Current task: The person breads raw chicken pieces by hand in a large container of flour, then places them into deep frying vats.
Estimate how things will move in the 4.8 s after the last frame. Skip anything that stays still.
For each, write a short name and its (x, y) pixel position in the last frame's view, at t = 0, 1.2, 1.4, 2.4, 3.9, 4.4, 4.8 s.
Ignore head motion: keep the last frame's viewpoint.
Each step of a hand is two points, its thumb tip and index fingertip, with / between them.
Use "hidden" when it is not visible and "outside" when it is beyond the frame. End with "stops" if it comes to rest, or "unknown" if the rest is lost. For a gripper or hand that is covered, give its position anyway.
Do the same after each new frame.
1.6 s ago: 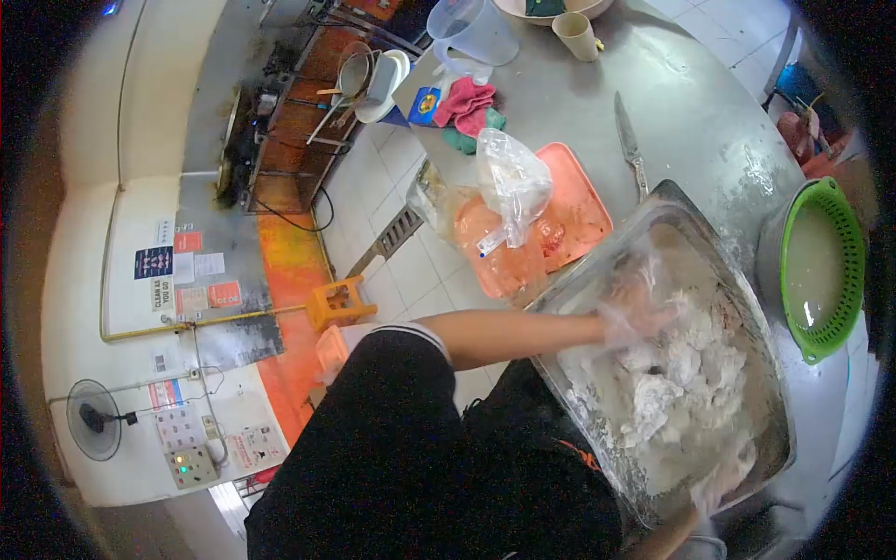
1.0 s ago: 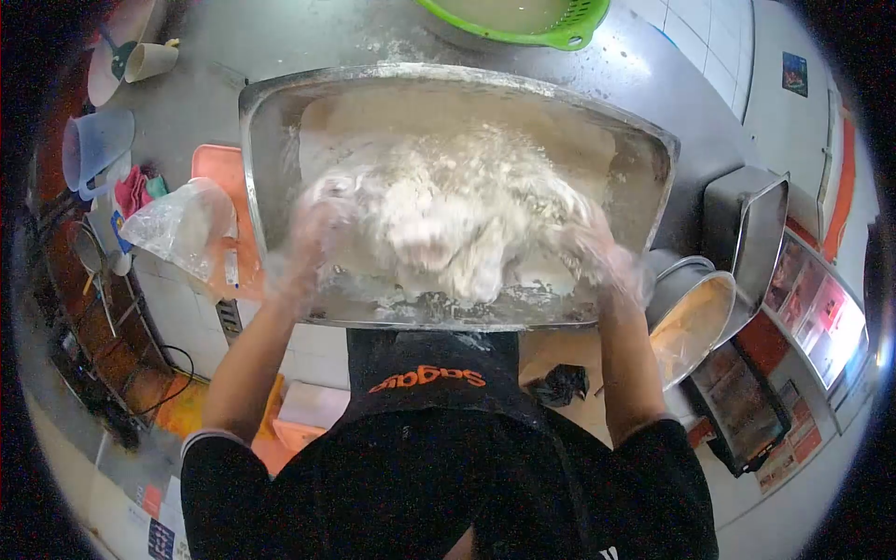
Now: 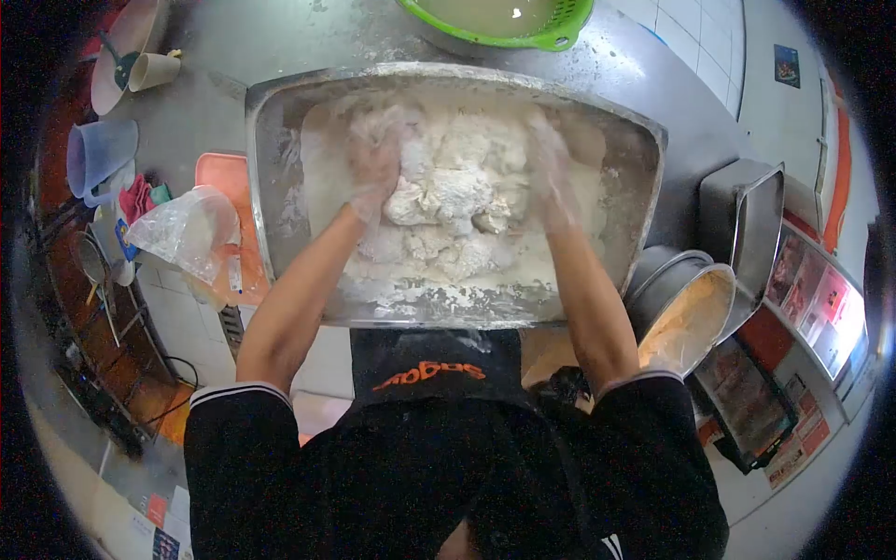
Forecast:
large steel tray of flour: (454, 196) (454, 196) (454, 196) (454, 196) (222, 400) (158, 405) (129, 400)
left hand: (392, 124)/(390, 115) (408, 240)/(407, 206) (352, 184)/(335, 165) (388, 245)/(371, 242) (202, 420)/(207, 417) (163, 443)/(171, 443) (127, 435)/(134, 434)
right hand: (541, 121)/(535, 122) (498, 238)/(501, 222) (548, 145)/(546, 139) (525, 236)/(527, 218) (189, 451)/(196, 429) (133, 408)/(139, 396) (116, 400)/(118, 394)

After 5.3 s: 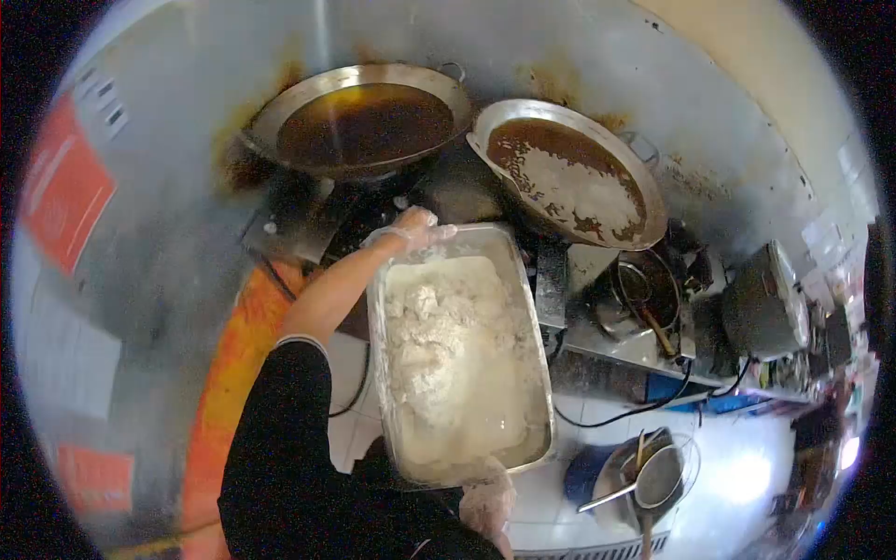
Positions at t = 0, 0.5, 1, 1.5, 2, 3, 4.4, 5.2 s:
small mesh skimmer with wooden handle: (644, 305) (644, 305) (644, 305) (719, 354) (734, 214) (645, 240) (733, 347) (627, 194)
left hand: (456, 235)/(432, 236) (372, 359)/(364, 354) (360, 382)/(342, 377) (565, 425)/(545, 420) (568, 390)/(581, 391) (530, 434)/(535, 432) (415, 518)/(406, 497) outside
right hand: (479, 478)/(486, 467) (442, 491)/(444, 484) (683, 375)/(690, 386) (684, 413)/(685, 409) (735, 254)/(731, 241) (665, 261)/(657, 260) (715, 402)/(719, 386) (658, 222)/(657, 212)

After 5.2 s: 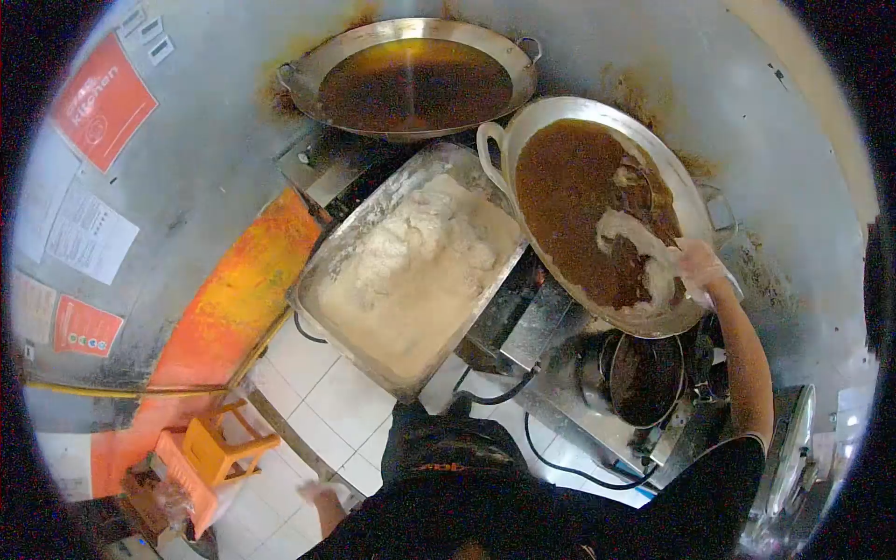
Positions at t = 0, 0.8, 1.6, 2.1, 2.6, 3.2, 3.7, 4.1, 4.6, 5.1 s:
small mesh skimmer with wooden handle: (655, 213) (598, 225) (636, 398) stops
floured chicken piece: hidden hidden hidden hidden hidden hidden hidden (444, 290) (442, 308) (417, 315)
left hand: (307, 473)/(311, 472) (265, 398)/(267, 389) (429, 314)/(434, 297) (390, 363)/(405, 349) (355, 313)/(373, 298) (398, 237)/(398, 230) (381, 274)/(388, 243) (402, 303)/(405, 297) (379, 301)/(381, 298) (361, 263)/(371, 246)
right hand: (677, 257)/(681, 248) (653, 283)/(645, 294) (631, 443)/(647, 428) (408, 235)/(503, 225) (389, 228)/(417, 219) (450, 273)/(456, 277) (430, 317)/(442, 325) (440, 288)/(448, 285) (435, 305)/(448, 287) (410, 310)/(420, 294)

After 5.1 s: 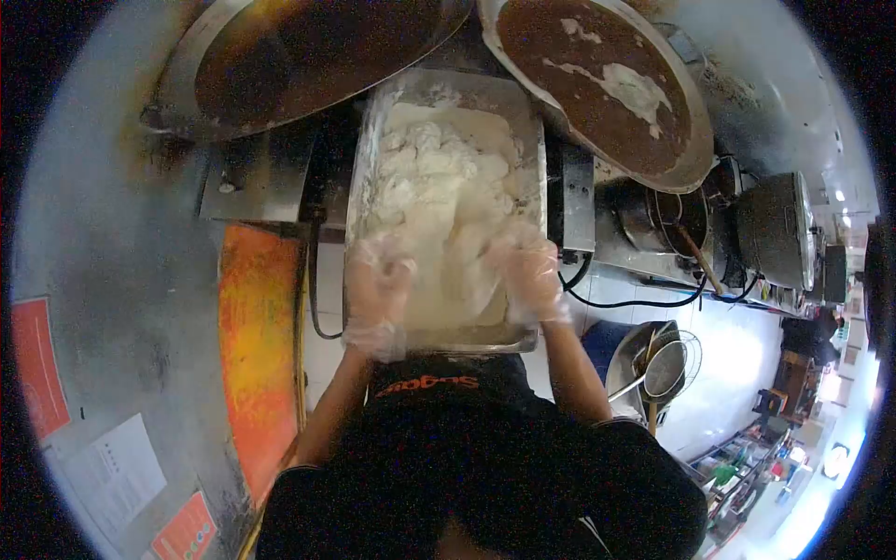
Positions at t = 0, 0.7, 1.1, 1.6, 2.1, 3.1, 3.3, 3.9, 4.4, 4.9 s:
floured chicken piece: (487, 269) (648, 80) (611, 67) (596, 69) stops
floured chicken piece: hidden hidden hidden hidden (475, 219) (479, 243) (478, 257) (487, 274) (668, 101) (648, 101)
left hand: (416, 262)/(408, 237) (409, 211)/(402, 199) (399, 225)/(386, 212) (423, 238)/(397, 234) (417, 261)/(402, 252) (410, 263)/(405, 253) (412, 265)/(410, 256) (398, 261)/(387, 242) (388, 252)/(388, 240) (390, 250)/(379, 239)
right hand: (484, 271)/(484, 249) (663, 39)/(660, 21) (611, 49)/(613, 41) (490, 225)/(490, 211) (466, 228)/(472, 220) (460, 263)/(461, 246) (452, 258)/(458, 232) (474, 268)/(465, 247) (675, 74)/(670, 57) (703, 92)/(694, 87)

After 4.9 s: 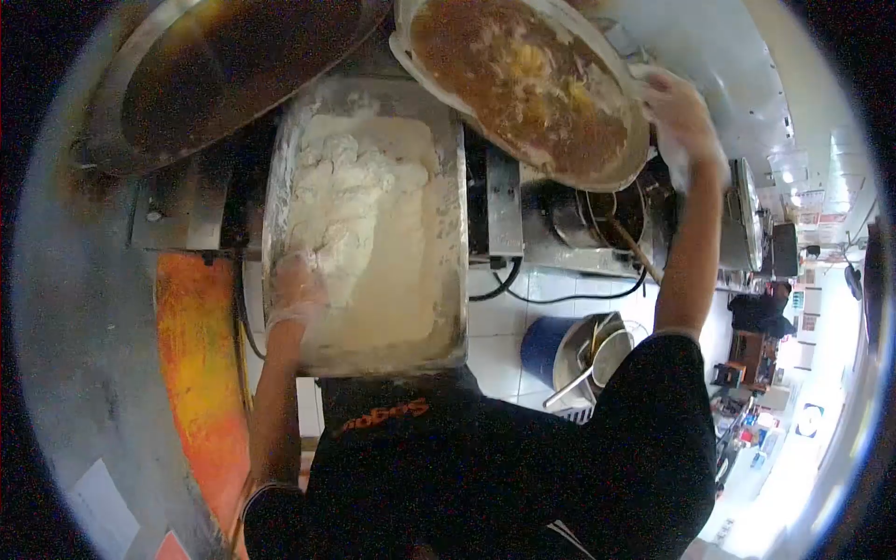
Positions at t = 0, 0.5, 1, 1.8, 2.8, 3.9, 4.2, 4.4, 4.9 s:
floured chicken piece: hidden hidden (398, 155) (386, 255) (519, 52) hidden hidden hidden hidden
floured chicken piece: hidden hidden hidden (407, 178) (407, 178) (405, 180) (399, 239) (422, 250) (364, 273)
left hand: (312, 271)/(301, 261) (314, 272)/(299, 265) (329, 279)/(318, 274) (332, 267)/(326, 253) (365, 275)/(338, 249) (363, 283)/(353, 264) (368, 293)/(358, 277) (351, 281)/(347, 267) (340, 286)/(328, 259)
right hand: (639, 86)/(629, 81) (500, 261)/(489, 268) (389, 185)/(397, 178) (400, 261)/(403, 251) (524, 27)/(512, 10) (387, 182)/(392, 172) (394, 236)/(400, 228) (417, 253)/(414, 237) (375, 283)/(368, 263)

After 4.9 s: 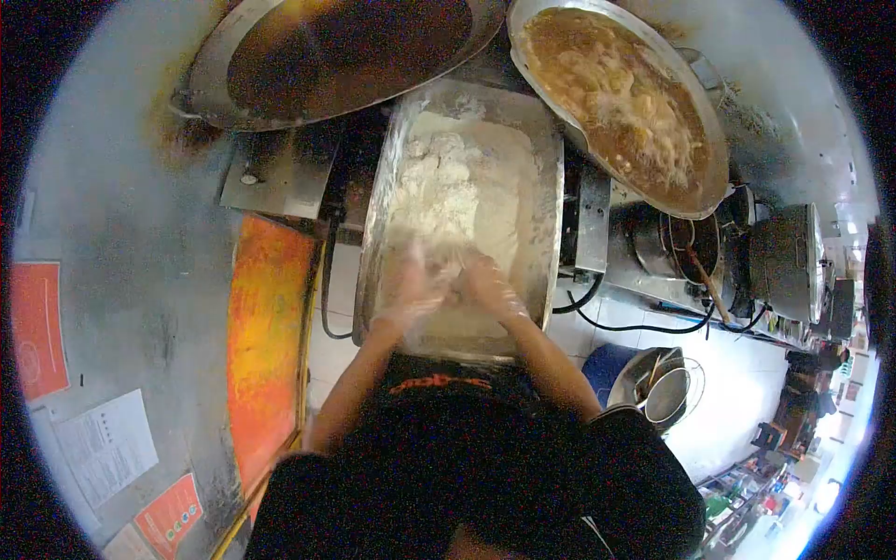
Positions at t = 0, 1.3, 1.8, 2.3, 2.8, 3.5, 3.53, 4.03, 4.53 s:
floured chicken piece: hidden hidden (437, 145) (461, 236) (486, 252) (514, 266) (515, 259) (705, 130) hidden
floured chicken piece: hidden hidden hidden (422, 234) (443, 236) (419, 246) (421, 247) (434, 228) (415, 188)
left hand: (434, 273)/(426, 247) (425, 289)/(413, 279) (430, 287)/(421, 287) (437, 258)/(416, 234) (438, 248)/(435, 240) (424, 233)/(405, 220) (429, 237)/(407, 220) (445, 247)/(435, 232) (429, 199)/(420, 186)
right hand: (465, 277)/(461, 257) (498, 233)/(491, 225) (435, 149)/(445, 137) (462, 244)/(468, 225) (473, 246)/(465, 225) (525, 272)/(528, 271) (531, 269)/(534, 269) (704, 112)/(703, 115) (745, 139)/(740, 133)

